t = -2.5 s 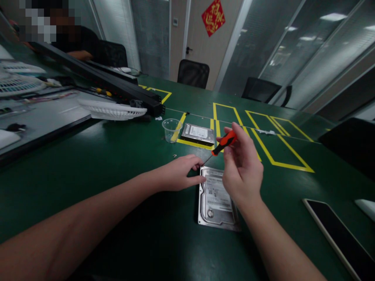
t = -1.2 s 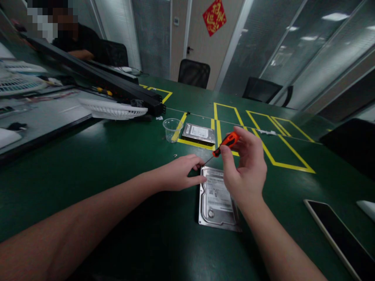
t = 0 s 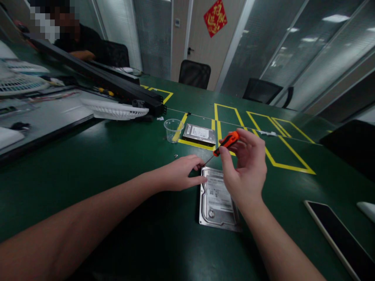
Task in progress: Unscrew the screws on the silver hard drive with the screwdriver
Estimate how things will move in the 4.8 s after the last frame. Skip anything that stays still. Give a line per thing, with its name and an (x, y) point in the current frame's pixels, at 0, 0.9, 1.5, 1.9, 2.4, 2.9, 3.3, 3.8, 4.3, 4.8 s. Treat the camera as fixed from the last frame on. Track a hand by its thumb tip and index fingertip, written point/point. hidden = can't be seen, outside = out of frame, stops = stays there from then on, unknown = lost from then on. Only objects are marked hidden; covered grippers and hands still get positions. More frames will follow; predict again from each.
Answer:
right hand: (221, 151)/(237, 130) (229, 149)/(236, 126) (227, 149)/(237, 129) (226, 150)/(236, 130) (226, 150)/(237, 131) (228, 151)/(236, 128) (226, 151)/(238, 131) (229, 152)/(237, 127) stops

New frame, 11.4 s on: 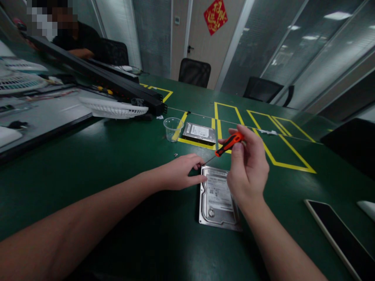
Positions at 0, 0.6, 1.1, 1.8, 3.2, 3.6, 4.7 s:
right hand: (235, 147)/(238, 126) (229, 147)/(238, 132) (232, 149)/(236, 127) (228, 148)/(236, 130) (223, 150)/(234, 127) (222, 150)/(235, 128) (226, 150)/(232, 128)

